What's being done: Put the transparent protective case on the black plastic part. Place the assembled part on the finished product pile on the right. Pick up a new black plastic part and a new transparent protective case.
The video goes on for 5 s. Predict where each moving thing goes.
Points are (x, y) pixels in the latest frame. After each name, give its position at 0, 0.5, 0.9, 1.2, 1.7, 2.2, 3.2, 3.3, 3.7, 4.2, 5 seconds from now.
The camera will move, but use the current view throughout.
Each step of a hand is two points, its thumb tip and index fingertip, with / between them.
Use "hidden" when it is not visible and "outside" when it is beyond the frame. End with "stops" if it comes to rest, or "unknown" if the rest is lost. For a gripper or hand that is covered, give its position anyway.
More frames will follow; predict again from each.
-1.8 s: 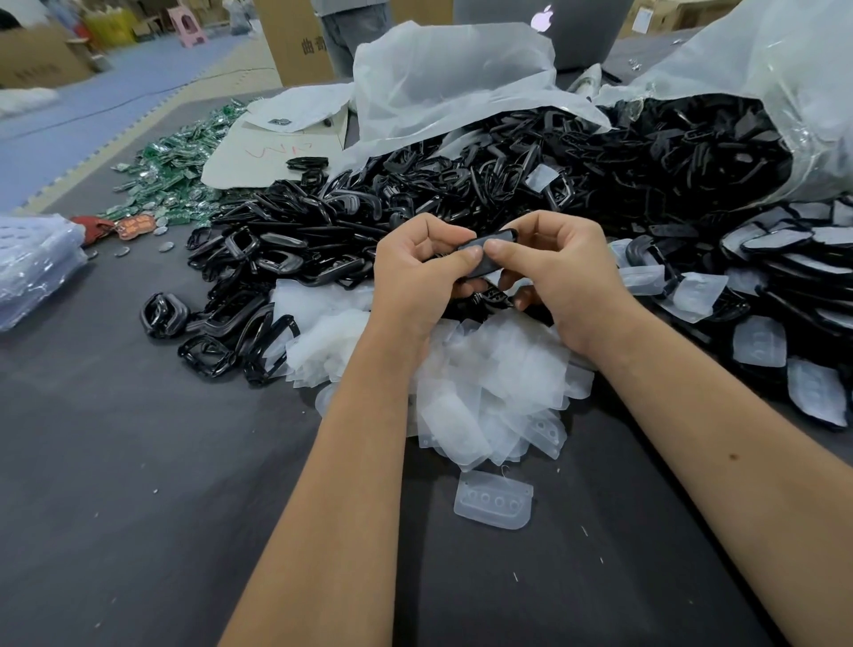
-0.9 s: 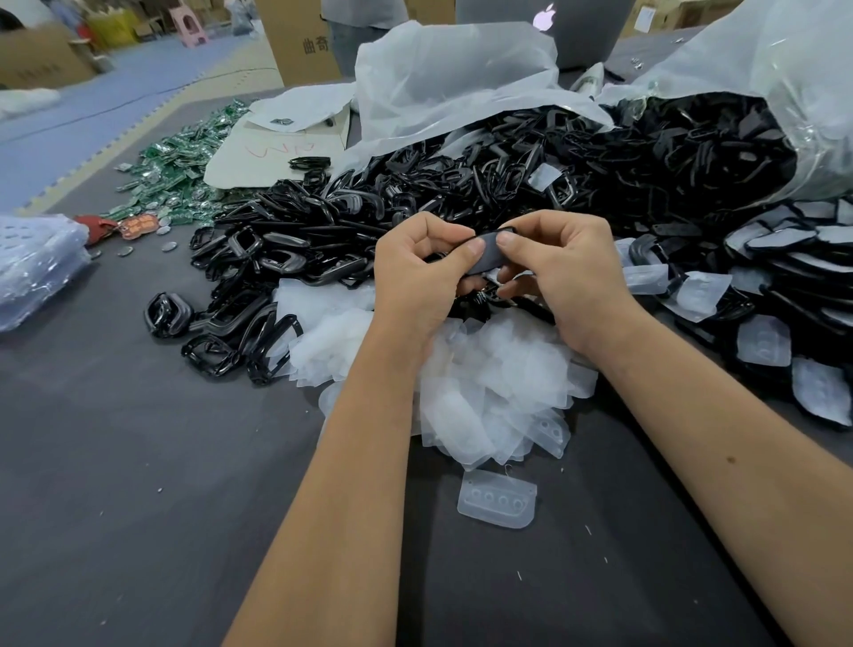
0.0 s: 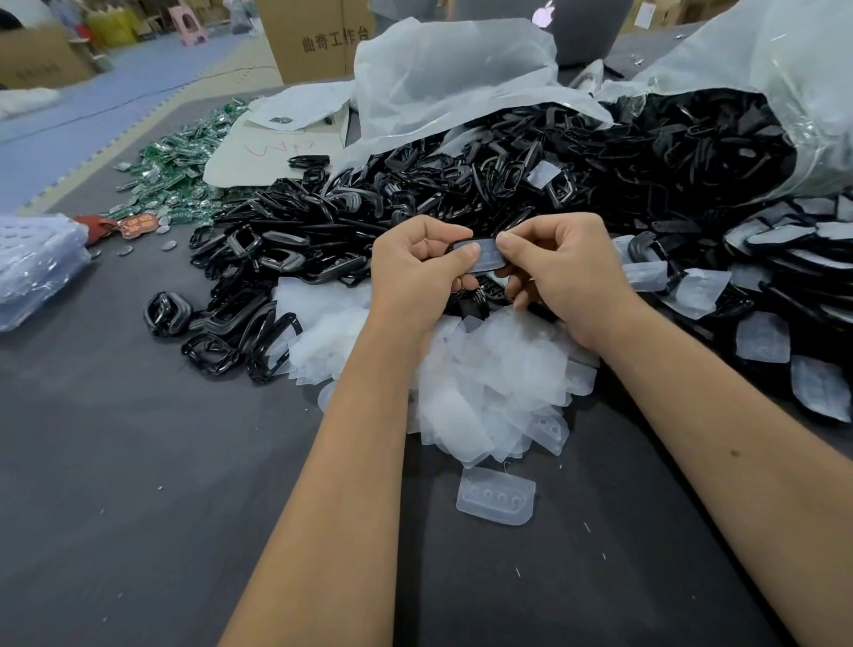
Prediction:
black plastic key fob shell: (482, 253) (472, 254) (460, 242) (478, 222) (473, 224) (469, 229) (655, 193) (755, 180) hidden hidden hidden
left hand: (471, 255)/(467, 244) (461, 257)/(462, 245) (439, 215)/(452, 237) (461, 225)/(462, 224) (456, 225)/(460, 226) (453, 229)/(457, 232) (609, 218)/(623, 214) (693, 194)/(713, 192) (779, 235)/(777, 239) (440, 275)/(454, 256) (455, 247)/(447, 254)
right hand: (500, 240)/(495, 256) (489, 246)/(486, 240) (477, 246)/(471, 239) (499, 222)/(484, 233) (495, 243)/(491, 216) (490, 254)/(487, 219) (731, 189)/(639, 184) (813, 155)/(726, 168) outside/(803, 220) (547, 247)/(508, 247) (549, 214)/(539, 208)

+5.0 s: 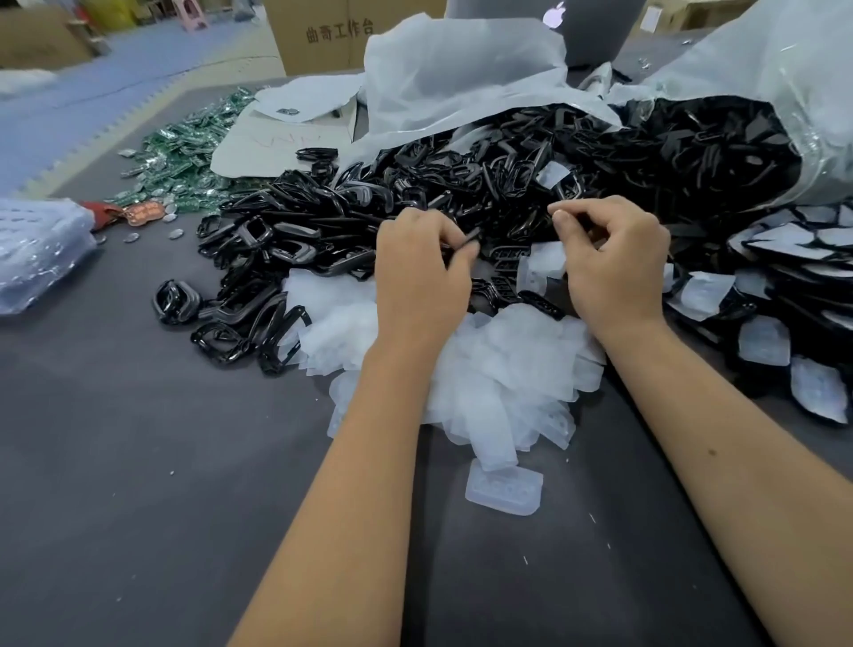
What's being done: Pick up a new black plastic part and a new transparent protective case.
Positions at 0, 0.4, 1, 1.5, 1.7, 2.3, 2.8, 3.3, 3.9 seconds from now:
black plastic key fob shell: (460, 243) (452, 239) (461, 230) (463, 231) (461, 229) (466, 231) (476, 241) (476, 247) (488, 243)
black plastic button insert: hidden (554, 207) (509, 219) (515, 227) (520, 213) (505, 222) (495, 240) (483, 248) (488, 245)
left hand: (467, 243)/(459, 251) (451, 247)/(457, 232) (441, 235)/(457, 225) (442, 247)/(465, 229) (438, 249)/(451, 224) (448, 248)/(456, 225) (448, 255)/(472, 229) (450, 258)/(474, 234) (474, 252)/(476, 233)
right hand: (561, 214)/(551, 207) (537, 205)/(549, 192) (527, 217)/(523, 212) (527, 219)/(542, 223) (504, 231)/(512, 217) (496, 240)/(501, 217) (509, 232)/(508, 229) (495, 236)/(504, 238) (496, 240)/(505, 250)

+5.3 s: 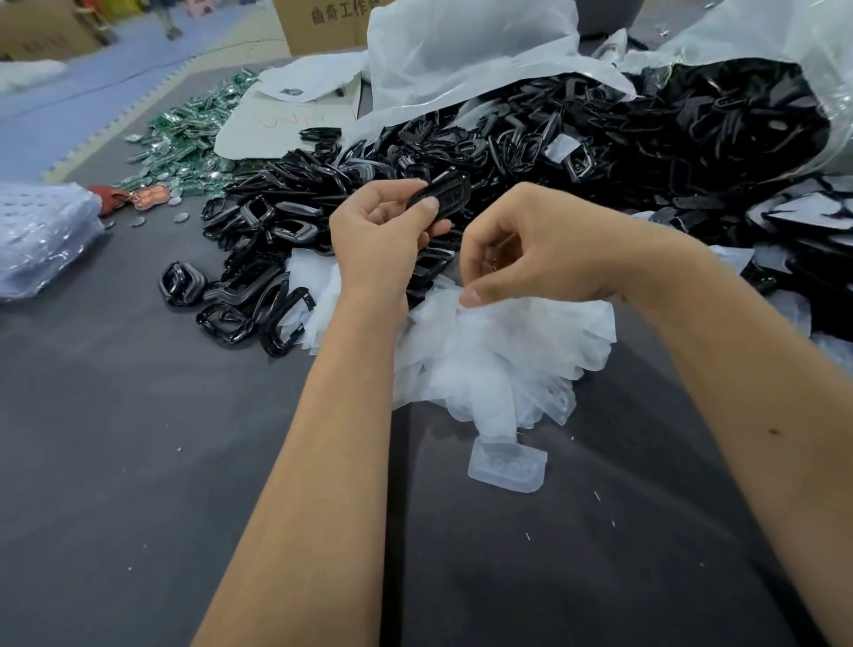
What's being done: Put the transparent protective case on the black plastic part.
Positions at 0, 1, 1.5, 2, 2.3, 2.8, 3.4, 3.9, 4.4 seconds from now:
black plastic key fob shell: (441, 196) (440, 190) (459, 202) (475, 204) (483, 212) stops
left hand: (432, 211)/(427, 193) (431, 205)/(424, 189) (446, 215)/(443, 193) (449, 221)/(477, 194) (450, 224)/(483, 198) (480, 221)/(485, 198) (475, 223)/(482, 196) (486, 220)/(484, 203) (485, 220)/(481, 206)
right hand: (456, 303)/(472, 297) (492, 207)/(496, 220) (506, 199)/(501, 193) (497, 198)/(510, 206) (506, 195)/(517, 204) (505, 192)/(520, 206) (500, 204)/(523, 205) (499, 203)/(504, 207) (503, 211)/(499, 207)

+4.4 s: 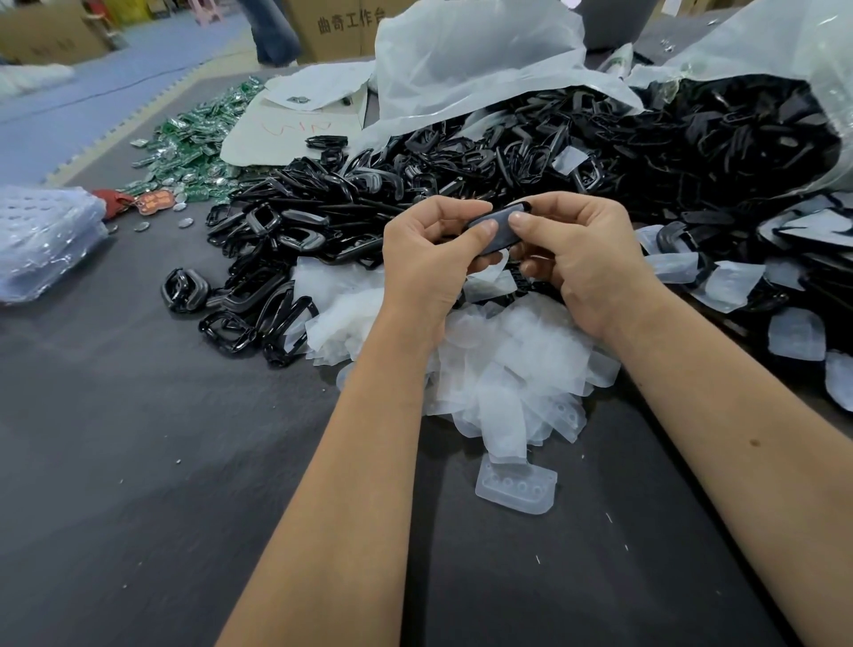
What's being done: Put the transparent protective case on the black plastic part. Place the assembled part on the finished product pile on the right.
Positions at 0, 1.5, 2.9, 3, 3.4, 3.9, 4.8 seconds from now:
black plastic key fob shell: (497, 227) (496, 236) (480, 233) (476, 228) (483, 196) (487, 209) (485, 208)
translucent silicone cover: (498, 229) (497, 237) (481, 234) (476, 226) hidden hidden hidden
left hand: (493, 232)/(490, 219) (488, 237)/(488, 224) (474, 245)/(479, 219) (465, 238)/(474, 216) (466, 204)/(475, 201) (478, 210)/(483, 211) (476, 208)/(478, 211)
right hand: (511, 223)/(507, 220) (520, 219)/(509, 221) (499, 230)/(494, 223) (496, 230)/(490, 225) (508, 202)/(505, 208) (514, 216)/(514, 196) (511, 234)/(513, 206)

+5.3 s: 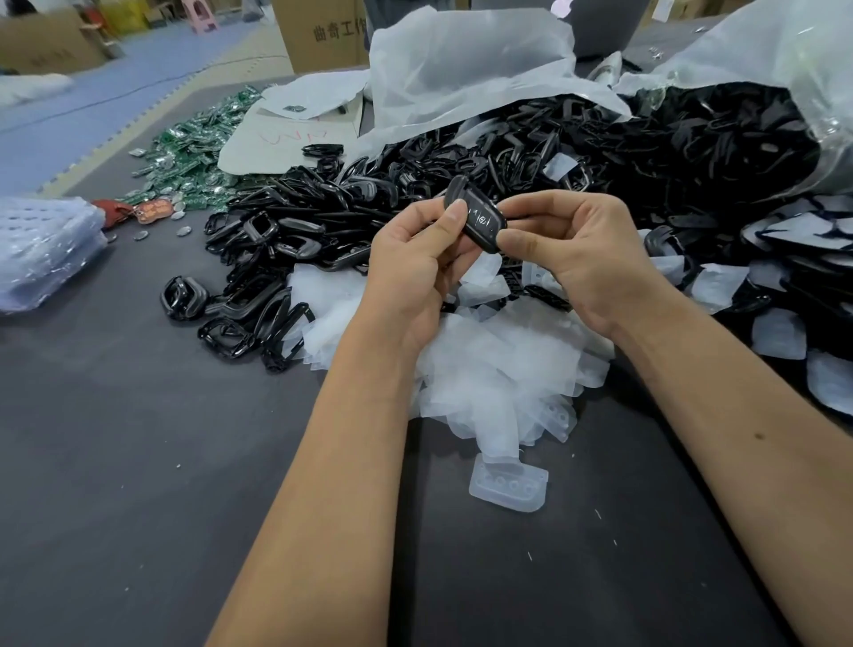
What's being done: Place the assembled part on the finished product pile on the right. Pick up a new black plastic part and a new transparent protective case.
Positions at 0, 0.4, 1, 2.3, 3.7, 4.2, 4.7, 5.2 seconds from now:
black plastic key fob shell: (476, 213) (600, 192) hidden hidden hidden hidden hidden hidden
black plastic key fob shell: hidden hidden hidden hidden (461, 226) (478, 240) (486, 246) (487, 246)
black plastic button insert: hidden hidden hidden hidden (528, 220) (527, 235) (508, 235) (501, 242)
left hand: (463, 215)/(469, 215) (580, 219)/(593, 212) (773, 243)/(824, 229) (581, 213)/(580, 212) (438, 230)/(449, 212) (453, 252)/(460, 241) (458, 257)/(465, 245) (467, 249)/(476, 242)
right hand: (499, 242)/(502, 212) (666, 199)/(595, 168) outside/(834, 194) (595, 216)/(600, 218) (540, 231)/(528, 195) (530, 225)/(540, 226) (523, 226)/(542, 231) (515, 229)/(534, 232)

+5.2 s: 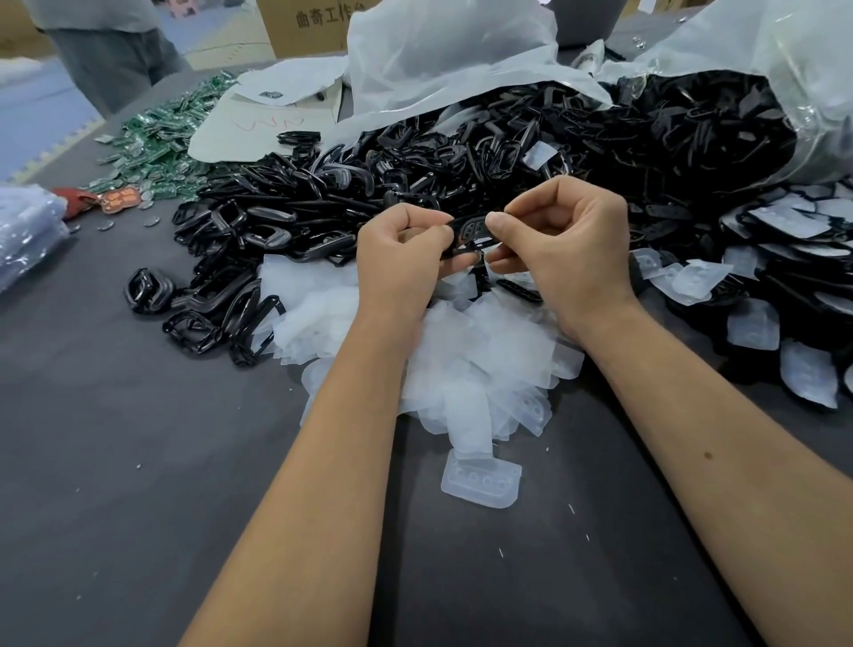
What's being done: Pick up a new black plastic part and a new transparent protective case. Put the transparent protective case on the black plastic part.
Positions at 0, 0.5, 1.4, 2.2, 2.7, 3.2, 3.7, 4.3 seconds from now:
black plastic key fob shell: (462, 236) (469, 222) (472, 226) (482, 225) (483, 230) (429, 215) (433, 212) (451, 219)
black plastic button insert: (476, 232) (475, 222) (476, 229) (482, 228) (483, 233) (435, 215) (439, 212) (455, 220)
translucent silicone cover: hidden hidden hidden hidden hidden (469, 251) (492, 226) (497, 222)
left hand: (442, 239)/(451, 232) (453, 230)/(446, 224) (465, 232)/(462, 223) (472, 243)/(468, 232) (470, 243)/(473, 227) (425, 224)/(423, 201) (423, 224)/(424, 193) (455, 232)/(457, 204)
right hand: (490, 218)/(509, 221) (492, 228)/(502, 210) (489, 219)/(504, 221) (486, 233)/(492, 229) (489, 237)/(479, 232) (457, 241)/(485, 237) (486, 211)/(510, 224) (482, 211)/(508, 221)

